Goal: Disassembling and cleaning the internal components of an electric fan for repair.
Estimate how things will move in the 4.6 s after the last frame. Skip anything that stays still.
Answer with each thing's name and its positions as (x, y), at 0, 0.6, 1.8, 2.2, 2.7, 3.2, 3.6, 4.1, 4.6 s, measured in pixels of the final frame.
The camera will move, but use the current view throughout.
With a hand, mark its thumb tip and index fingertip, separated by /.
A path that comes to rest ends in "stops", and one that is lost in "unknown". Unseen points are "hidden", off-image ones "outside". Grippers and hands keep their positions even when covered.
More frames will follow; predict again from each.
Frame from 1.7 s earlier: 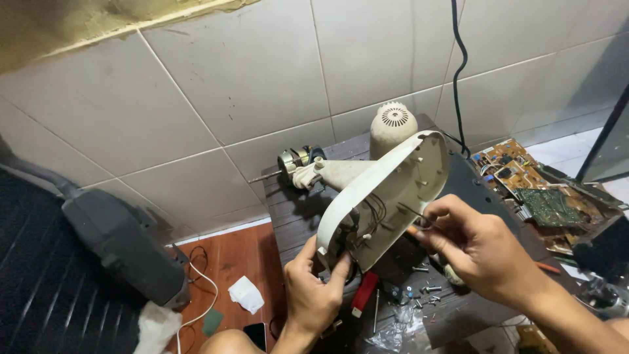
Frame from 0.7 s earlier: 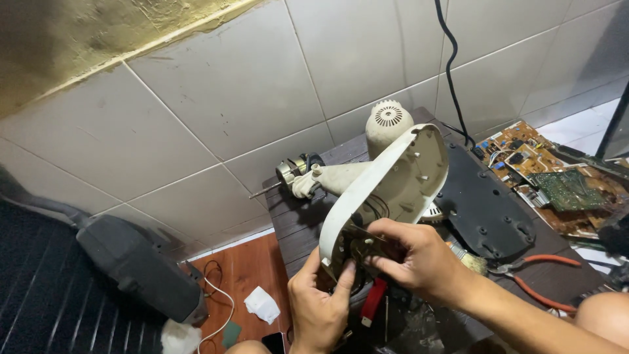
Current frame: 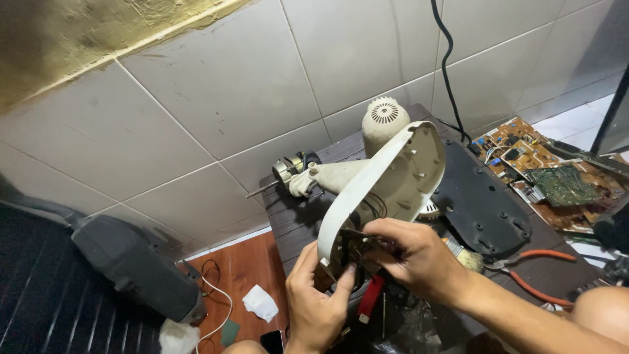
cream fan base with neck and motor: (379, 195) (379, 194) (375, 190) (365, 195) (367, 197) (366, 198) (365, 197) (365, 199) (370, 202)
thin metal screwdriver: (364, 235) (365, 245) (374, 237) (426, 237) (414, 260) (421, 294) (437, 300) (421, 310) (410, 298)
left hand: (350, 272)/(342, 242) (351, 272)/(340, 239) (342, 264)/(335, 244) (320, 254)/(309, 241) (325, 256)/(311, 236) (325, 258)/(314, 240) (325, 259)/(320, 264) (325, 257)/(320, 257) (339, 270)/(325, 248)
right hand: (374, 260)/(366, 239) (371, 259)/(366, 238) (379, 258)/(370, 219) (438, 256)/(430, 257) (435, 269)/(432, 255) (444, 300)/(433, 292) (465, 303)/(450, 288) (444, 310)/(426, 294) (422, 294)/(420, 289)

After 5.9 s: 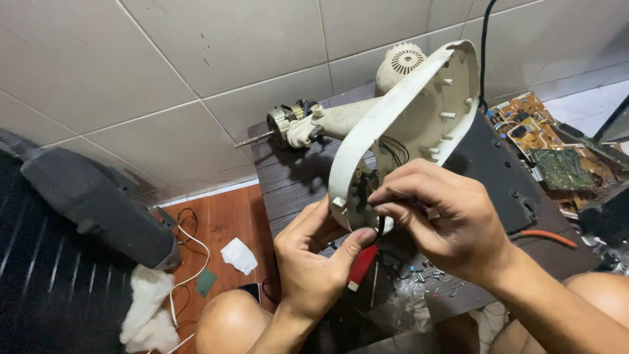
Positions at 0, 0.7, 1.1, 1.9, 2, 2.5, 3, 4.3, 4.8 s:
thin metal screwdriver: (401, 201) (405, 219) (389, 210) (380, 230) (381, 234) (376, 243) (449, 219) (454, 226) (414, 205)
orange-handled paintbrush: (470, 213) (470, 213) (470, 213) (470, 213) (470, 213) (470, 213) (470, 213) (470, 213) (459, 204)
left hand: (371, 237)/(349, 190) (378, 244)/(361, 203) (382, 248)/(359, 196) (365, 234)/(353, 197) (371, 240)/(354, 198) (375, 241)/(355, 200) (364, 237)/(345, 191) (355, 227)/(337, 198) (355, 226)/(337, 198)
right hand: (388, 210)/(379, 201) (406, 230)/(393, 220) (399, 228)/(385, 214) (393, 217)/(378, 201) (392, 219)/(378, 205) (381, 220)/(380, 205) (434, 213)/(437, 203) (456, 217)/(465, 200) (433, 202)/(431, 188)

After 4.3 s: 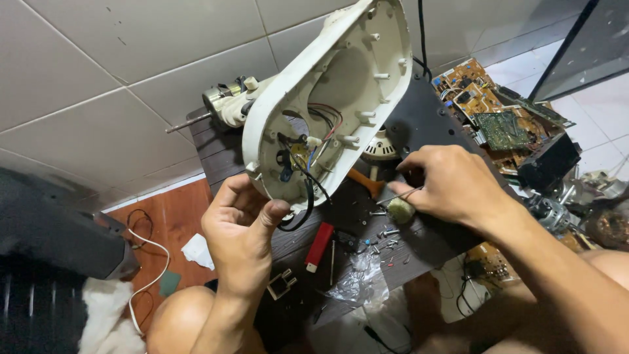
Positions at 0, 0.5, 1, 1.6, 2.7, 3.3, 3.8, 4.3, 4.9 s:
cream fan base with neck and motor: (326, 106) (325, 104) (322, 107) (324, 105) (319, 122) (318, 123) (319, 122) (327, 111) (332, 103)
thin metal screwdriver: (398, 196) (357, 180) (430, 187) (402, 221) (389, 229) (388, 232) (389, 233) (388, 236) (405, 194)
orange-handled paintbrush: (379, 190) (371, 166) hidden hidden hidden hidden hidden hidden hidden
right hand: (398, 187)/(406, 170) (375, 175)/(373, 161) (424, 184)/(421, 180) (411, 234)/(403, 224) (404, 244)/(405, 237) (408, 243)/(404, 239) (403, 243)/(408, 235) (404, 242)/(405, 235) (401, 205)/(391, 204)

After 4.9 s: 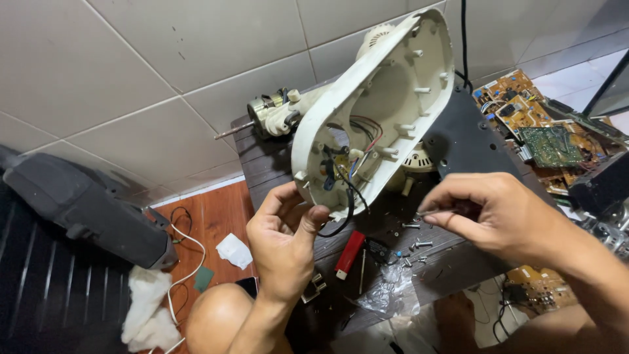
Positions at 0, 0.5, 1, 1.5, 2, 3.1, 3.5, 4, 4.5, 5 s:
cream fan base with neck and motor: (371, 116) (377, 120) (373, 123) (371, 124) (366, 126) (350, 151) (354, 157) (358, 148) (371, 118) (373, 113)
thin metal screwdriver: (442, 209) (447, 136) (477, 50) (487, 54) (488, 63) (474, 92) (479, 100) (488, 87) (373, 192) (352, 233)
small silver screw: (420, 214) (412, 129) (441, 67) (447, 78) (443, 86) (425, 116) (428, 127) (441, 105) (326, 193) (324, 189)
left hand: (327, 212)/(314, 186) (326, 216)/(305, 179) (322, 213)/(319, 195) (320, 217)/(318, 201) (305, 206)/(300, 187) (280, 232)/(275, 214) (283, 230)/(280, 208) (290, 221)/(282, 201) (308, 199)/(301, 170) (320, 201)/(305, 165)
right hand: (437, 221)/(427, 219) (421, 139)/(417, 127) (448, 70)/(446, 69) (454, 74)/(447, 82) (452, 81)/(445, 88) (437, 115)/(428, 120) (439, 126)/(431, 132) (456, 105)/(451, 98) (338, 200)/(330, 192) (332, 198)/(336, 184)

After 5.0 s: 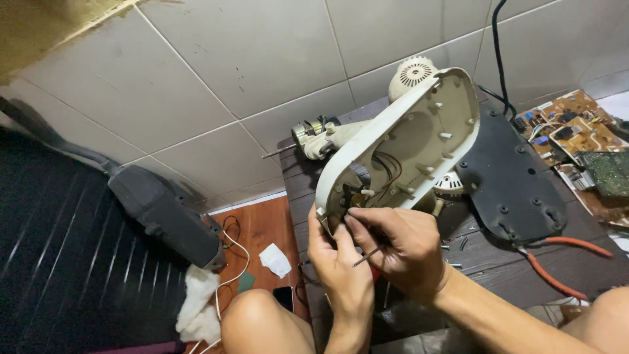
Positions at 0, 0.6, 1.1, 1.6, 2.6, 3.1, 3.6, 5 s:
cream fan base with neck and motor: (396, 149) (394, 151) (398, 153) (400, 153) (391, 161) (384, 164) (381, 165) (369, 166)
thin metal screwdriver: (368, 257) (359, 267) (359, 264) (359, 250) (358, 257) (363, 255) (359, 253) (373, 260)
left hand: (344, 225)/(333, 192) (340, 231)/(333, 193) (341, 231)/(333, 195) (348, 257)/(318, 202) (347, 258)/(331, 213) (343, 260)/(333, 215) (342, 261)/(331, 216) (347, 255)/(323, 215)
right hand: (352, 224)/(356, 212) (357, 225)/(356, 218) (361, 225)/(353, 219) (363, 220)/(359, 214) (359, 228)/(347, 218) (379, 239)/(363, 223) (383, 240)/(362, 227) (368, 243)/(357, 222)

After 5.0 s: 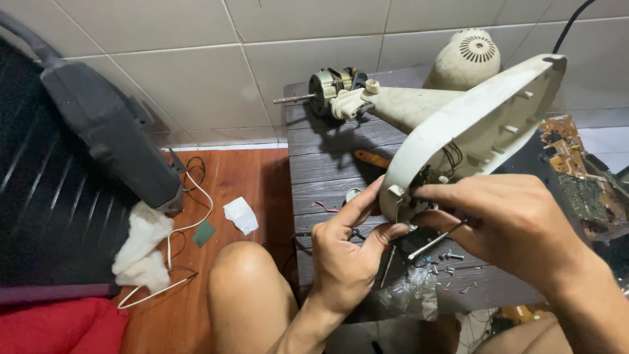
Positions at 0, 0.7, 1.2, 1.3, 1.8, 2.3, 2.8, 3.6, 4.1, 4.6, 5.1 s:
cream fan base with neck and motor: (467, 133) (479, 133) (480, 131) (476, 129) (487, 131) (485, 132) (486, 129) (486, 126) (490, 131) (500, 129) (489, 138)
thin metal screwdriver: (436, 241) (421, 247) (441, 259) (454, 254) (424, 243) (449, 259) (456, 253) (467, 244) (458, 250) (449, 257) (439, 246)
left hand: (402, 229)/(386, 179) (406, 231)/(390, 181) (402, 228)/(394, 182) (402, 226)/(391, 181) (415, 226)/(401, 176) (405, 221)/(410, 186) (412, 221)/(408, 187) (418, 216)/(409, 184) (422, 217)/(411, 184) (427, 216)/(421, 185) (423, 227)/(406, 183)
right hand: (429, 221)/(428, 195) (421, 214)/(430, 202) (424, 224)/(438, 211) (432, 215)/(444, 208) (427, 210)/(435, 201) (425, 213)/(441, 209) (426, 209)/(443, 206) (431, 204)/(448, 206) (431, 207)/(447, 209) (438, 217)/(447, 210) (457, 244)/(434, 213)

